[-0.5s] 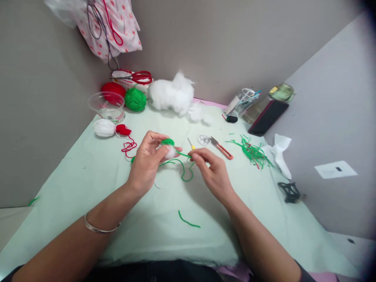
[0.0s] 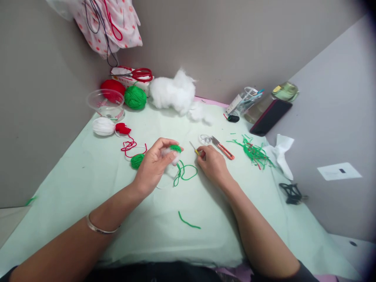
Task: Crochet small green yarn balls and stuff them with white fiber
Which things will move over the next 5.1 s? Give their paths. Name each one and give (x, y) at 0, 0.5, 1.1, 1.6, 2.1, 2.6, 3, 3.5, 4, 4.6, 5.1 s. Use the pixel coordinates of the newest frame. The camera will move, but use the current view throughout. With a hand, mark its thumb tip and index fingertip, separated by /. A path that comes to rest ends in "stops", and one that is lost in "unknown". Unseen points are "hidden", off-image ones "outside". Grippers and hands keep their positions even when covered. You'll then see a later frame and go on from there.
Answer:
small green crocheted ball with white stuffing: (174, 152) (173, 152) (174, 153) (176, 157) (165, 147) (180, 157) (186, 160) (187, 158) (184, 160) (181, 159) (176, 155)
yellow-handled crochet hook: (198, 154) (207, 149) (199, 175) (189, 171) (194, 209) (191, 164) (200, 166) (202, 165) (200, 166) (197, 168) (197, 169)
left hand: (179, 150)/(177, 146) (179, 151)/(178, 147) (179, 153)/(178, 147) (178, 156)/(181, 154) (170, 144)/(170, 142) (180, 155)/(185, 151) (183, 156)/(192, 154) (186, 159)/(187, 161) (186, 160)/(187, 153) (183, 157)/(182, 153) (180, 154)/(178, 149)
right hand: (201, 156)/(197, 152) (203, 150)/(198, 147) (187, 164)/(180, 169) (183, 173)/(177, 179) (180, 193)/(168, 209) (180, 164)/(183, 167) (185, 160)/(189, 168) (185, 158)/(195, 169) (185, 161)/(192, 172) (189, 157)/(195, 175) (191, 160)/(186, 179)

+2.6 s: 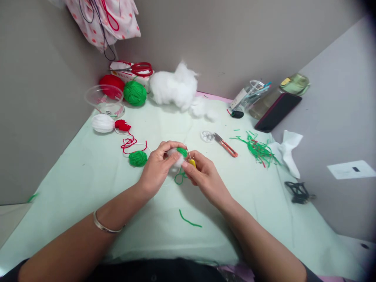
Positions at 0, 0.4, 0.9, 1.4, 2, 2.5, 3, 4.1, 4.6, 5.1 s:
small green crocheted ball with white stuffing: (181, 154) (187, 157) (188, 156) (185, 158) (182, 157) (177, 153) (182, 156) (184, 160) (178, 155) (182, 158)
yellow-handled crochet hook: (192, 162) (201, 164) (203, 163) (202, 165) (200, 167) (200, 168) (199, 176) (187, 169) (199, 192) (208, 164)
left hand: (180, 153)/(186, 149) (184, 153)/(194, 151) (187, 157)/(188, 159) (187, 158)/(189, 150) (184, 155)/(183, 151) (180, 152)/(178, 146) (184, 156)/(183, 149) (184, 159)/(185, 157) (179, 152)/(183, 150) (181, 154)/(183, 153)
right hand: (181, 162)/(184, 165) (186, 158)/(191, 166) (186, 156)/(197, 167) (186, 159)/(194, 170) (190, 155)/(197, 173) (192, 157)/(187, 177) (186, 160)/(187, 180) (182, 169)/(186, 183) (185, 176)/(188, 195) (195, 155)/(191, 155)

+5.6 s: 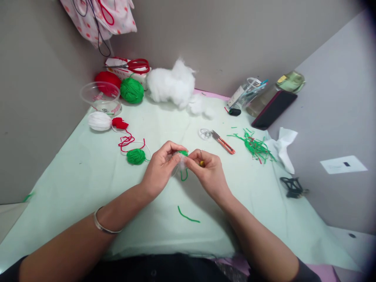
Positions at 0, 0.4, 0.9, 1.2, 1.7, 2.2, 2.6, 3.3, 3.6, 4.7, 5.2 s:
yellow-handled crochet hook: (202, 163) (199, 165) (195, 167) (206, 161) (193, 170) (204, 163) (204, 161) (202, 159) (206, 160) (204, 164) (200, 170)
right hand: (183, 158)/(190, 168) (188, 156)/(192, 168) (183, 163)/(186, 166) (190, 157)/(197, 164) (185, 166)/(186, 174) (188, 156)/(191, 169) (205, 150)/(200, 162) (188, 154)/(192, 170) (187, 154)/(192, 166) (187, 161)/(191, 169) (188, 168)/(189, 173)

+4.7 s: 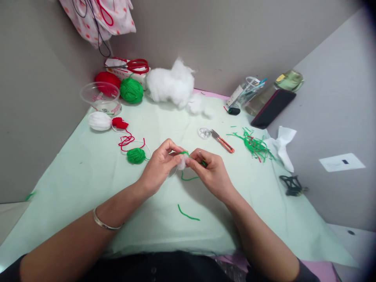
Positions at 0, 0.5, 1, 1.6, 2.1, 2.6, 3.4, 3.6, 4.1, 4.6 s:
small green crocheted ball with white stuffing: (183, 157) (181, 158) (185, 157) (182, 157) (186, 156) (181, 157) (176, 148) (177, 149) (179, 150) (180, 152)
yellow-handled crochet hook: (203, 162) (200, 168) (206, 162) (196, 170) (207, 161) (200, 167) (212, 149) (208, 158) (201, 177) (206, 174)
left hand: (186, 154)/(180, 154) (186, 159)/(178, 155) (187, 153)/(180, 156) (185, 158)/(178, 156) (189, 155)/(182, 154) (187, 157)/(181, 154) (181, 149)/(179, 144) (182, 150)/(185, 145) (183, 151)/(181, 140) (184, 153)/(184, 147)
right hand: (186, 159)/(190, 168) (188, 166)/(189, 171) (185, 158)/(193, 166) (183, 167)/(186, 172) (189, 155)/(196, 163) (184, 161)/(188, 169) (207, 141)/(196, 143) (204, 145)/(193, 150) (187, 160)/(179, 167) (189, 157)/(186, 166)

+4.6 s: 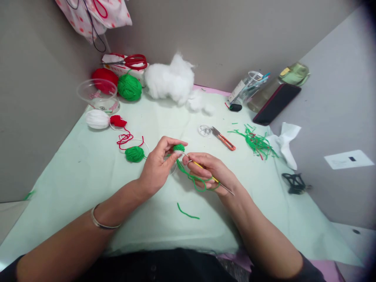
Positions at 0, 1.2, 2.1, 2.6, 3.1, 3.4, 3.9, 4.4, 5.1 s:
small green crocheted ball with white stuffing: (179, 150) (174, 147) (179, 150) (180, 155) (169, 141) (167, 139) (174, 143) (180, 150) (182, 152)
yellow-handled crochet hook: (205, 172) (201, 188) (204, 175) (182, 162) (198, 197) (212, 165) (196, 149) stops
left hand: (183, 151)/(183, 145) (178, 148)/(180, 144) (180, 153)/(181, 149) (182, 155)/(182, 155) (170, 143)/(177, 140) (171, 138)/(168, 134) (178, 145)/(175, 139) (182, 150)/(183, 146) (187, 153)/(183, 150)
right hand: (188, 155)/(185, 165) (182, 174)/(182, 187) (186, 156)/(185, 167) (181, 168)/(182, 175) (178, 179)/(173, 194) (200, 146)/(193, 153) (177, 159)/(179, 168) (187, 150)/(187, 153) (187, 156)/(188, 165)

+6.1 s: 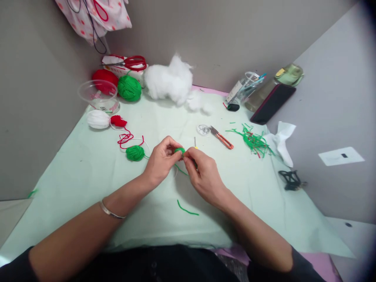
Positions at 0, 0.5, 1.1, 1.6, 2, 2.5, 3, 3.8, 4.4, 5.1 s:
small green crocheted ball with white stuffing: (180, 152) (183, 150) (180, 155) (183, 154) (180, 156) (184, 155) (176, 152) (177, 151) (156, 127) (172, 145)
yellow-handled crochet hook: (196, 147) (196, 147) (196, 147) (196, 147) (196, 147) (196, 147) (196, 147) (196, 147) (196, 156) (202, 175)
left hand: (186, 152)/(180, 150) (187, 153)/(185, 148) (183, 154)/(179, 152) (187, 155)/(182, 153) (183, 155)/(177, 154) (188, 155)/(181, 153) (180, 153)/(177, 148) (182, 151)/(183, 148) (160, 126)/(161, 120) (178, 146)/(178, 141)
right hand: (187, 158)/(186, 166) (185, 150)/(192, 161) (183, 160)/(185, 166) (187, 153)/(188, 162) (182, 163)/(184, 166) (185, 155)/(190, 161) (180, 157)/(184, 167) (179, 160)/(181, 168) (195, 150)/(197, 143) (186, 157)/(178, 157)

